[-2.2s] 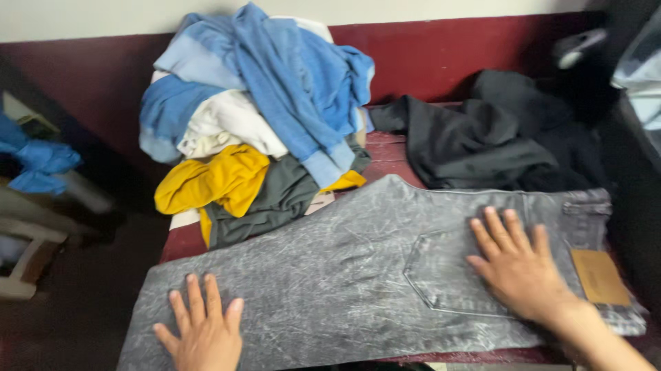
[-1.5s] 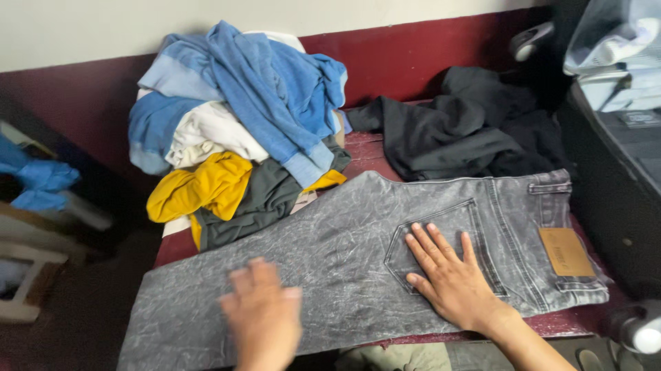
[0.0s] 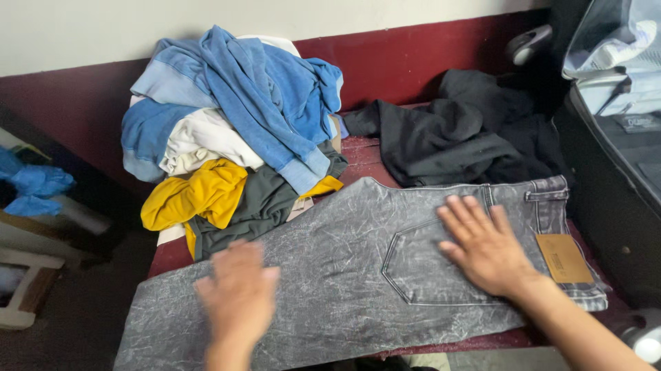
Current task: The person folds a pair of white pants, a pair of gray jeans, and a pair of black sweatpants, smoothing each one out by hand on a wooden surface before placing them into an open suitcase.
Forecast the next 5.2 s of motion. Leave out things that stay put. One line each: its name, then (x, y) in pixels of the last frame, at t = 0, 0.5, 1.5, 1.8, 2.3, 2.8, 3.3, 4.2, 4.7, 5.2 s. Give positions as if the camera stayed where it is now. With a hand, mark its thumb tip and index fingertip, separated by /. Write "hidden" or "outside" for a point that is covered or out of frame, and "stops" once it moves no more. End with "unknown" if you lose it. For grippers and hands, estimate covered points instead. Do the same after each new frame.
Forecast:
gray acid-wash jeans: (356, 274) (356, 274) (356, 274) (356, 274) (359, 277) (350, 248) (333, 282) (347, 268) (361, 255) (382, 252)
left hand: (271, 273)/(249, 242) (300, 290)/(283, 263) (337, 361)/(312, 297) (344, 359)/(320, 301) (344, 360)/(326, 307) (206, 345)/(202, 307) (8, 276)/(27, 260) (350, 366)/(353, 326) (333, 297)/(326, 289) (130, 313)/(107, 324)
right hand: (439, 249)/(433, 207) (422, 281)/(416, 235) (463, 362)/(433, 298) (489, 323)/(449, 286) (529, 319)/(476, 284) (562, 198)/(547, 184) (547, 137)/(533, 119) (431, 358)/(403, 326) (408, 297)/(394, 242) (382, 318)/(364, 280)

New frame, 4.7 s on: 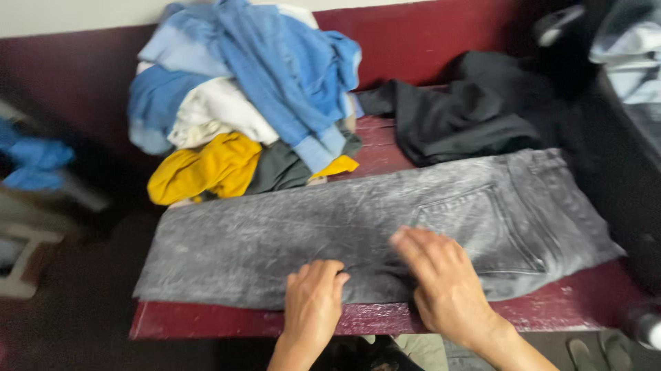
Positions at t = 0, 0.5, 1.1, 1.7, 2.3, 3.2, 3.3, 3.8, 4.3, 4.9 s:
gray acid-wash jeans: (377, 235) (393, 235) (393, 228) (448, 240) (450, 214) (456, 224) (456, 224) (453, 228) (458, 226) (457, 234)
left hand: (346, 275)/(340, 266) (141, 282)/(117, 292) (114, 263)/(126, 264) (395, 287)/(427, 259) (310, 282)/(320, 248) (346, 265)/(335, 225) (398, 282)/(390, 237) (382, 280)/(393, 250) (407, 264)/(396, 230) (408, 243)/(394, 204)
right hand: (423, 279)/(411, 223) (396, 297)/(380, 260) (394, 288)/(379, 253) (403, 308)/(394, 301) (583, 202)/(560, 180) (563, 209)/(598, 172) (486, 242)/(489, 201) (414, 331)/(405, 288) (431, 306)/(430, 276) (425, 247)/(422, 206)

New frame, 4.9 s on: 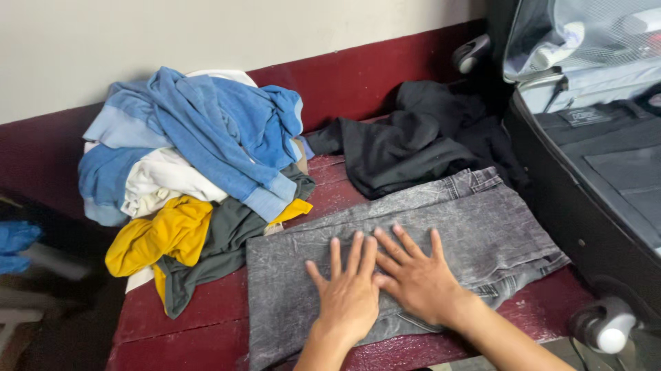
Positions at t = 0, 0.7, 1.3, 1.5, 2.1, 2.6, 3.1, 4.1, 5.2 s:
gray acid-wash jeans: (403, 263) (403, 263) (403, 263) (403, 263) (403, 263) (403, 263) (394, 261) (357, 278) (314, 309)
left hand: (367, 278)/(350, 240) (344, 281)/(328, 244) (301, 295)/(275, 263) (400, 279)/(366, 240) (443, 240)/(422, 205) (405, 270)/(386, 240) (272, 278)/(247, 260) outside/(382, 296) (291, 345)/(294, 325)
right hand: (383, 280)/(376, 238) (436, 255)/(435, 211) (435, 247)/(443, 207) (432, 248)/(441, 207) (432, 248)/(434, 207) (422, 280)/(409, 239) (476, 245)/(485, 216) (485, 288)/(479, 275) (369, 266)/(376, 254)

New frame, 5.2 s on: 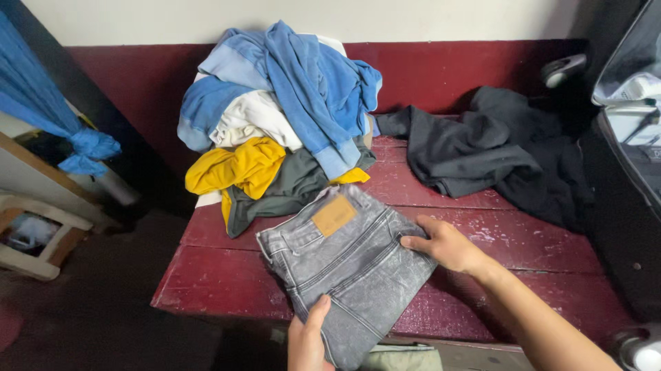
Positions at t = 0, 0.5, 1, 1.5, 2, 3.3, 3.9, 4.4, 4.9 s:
gray acid-wash jeans: (349, 270) (416, 254) (411, 256) (411, 256) (413, 255) (409, 249) stops
left hand: (325, 294)/(326, 281) (369, 252)/(324, 224) (395, 240)/(376, 207) (406, 215)/(381, 183) (389, 209)/(386, 196) (398, 202)/(389, 183) (406, 254)/(394, 217) (405, 273)/(387, 235) (392, 230)/(376, 196)
right hand: (405, 244)/(411, 236) (476, 248)/(486, 245) (403, 254)/(401, 212) (405, 253)/(404, 215) (428, 194)/(417, 192) (408, 222)/(410, 188) (412, 240)/(414, 203) (409, 241)/(413, 205) (403, 235)/(408, 202)

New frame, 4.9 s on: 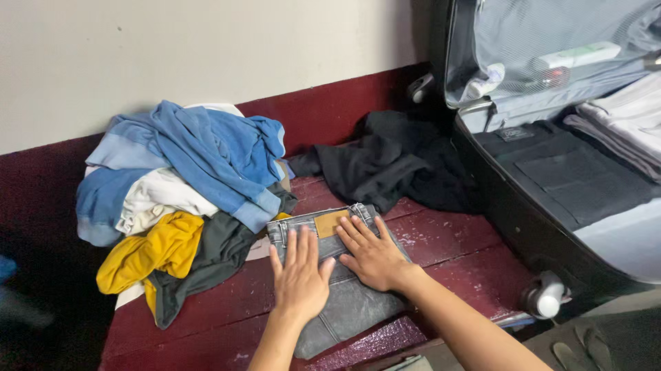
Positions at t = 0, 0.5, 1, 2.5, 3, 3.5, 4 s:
gray acid-wash jeans: (339, 278) (348, 275) (347, 281) (569, 168) (561, 164) stops
left hand: (332, 258)/(310, 230) (297, 271)/(282, 271) (304, 261)/(300, 256) (531, 152)/(514, 148) (525, 160)/(498, 144) (555, 182)/(531, 144) (421, 183)/(411, 177)
right hand: (345, 259)/(341, 227) (384, 240)/(404, 233) (381, 242)/(393, 243) (603, 149)/(599, 147) (606, 137)/(603, 127) (576, 162)/(568, 134) (608, 186)/(581, 146)

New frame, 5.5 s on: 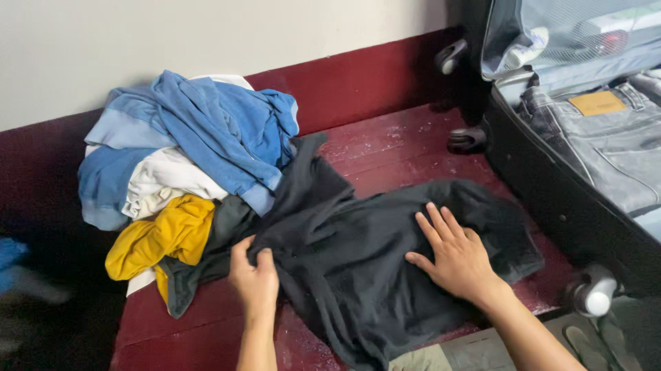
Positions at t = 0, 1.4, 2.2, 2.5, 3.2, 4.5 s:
black sweatpants: (382, 258) (340, 253) (347, 274) (336, 271) (305, 226) (340, 271)
left hand: (265, 252)/(253, 240) (319, 293)/(299, 254) outside/(223, 328) (148, 345)/(146, 323) (76, 281)/(74, 268) (290, 275)/(278, 245)
right hand: (409, 253)/(419, 211) (412, 208)/(418, 187) (459, 330)/(431, 308) (483, 286)/(458, 259) (486, 152)/(463, 137) (431, 237)/(436, 198)

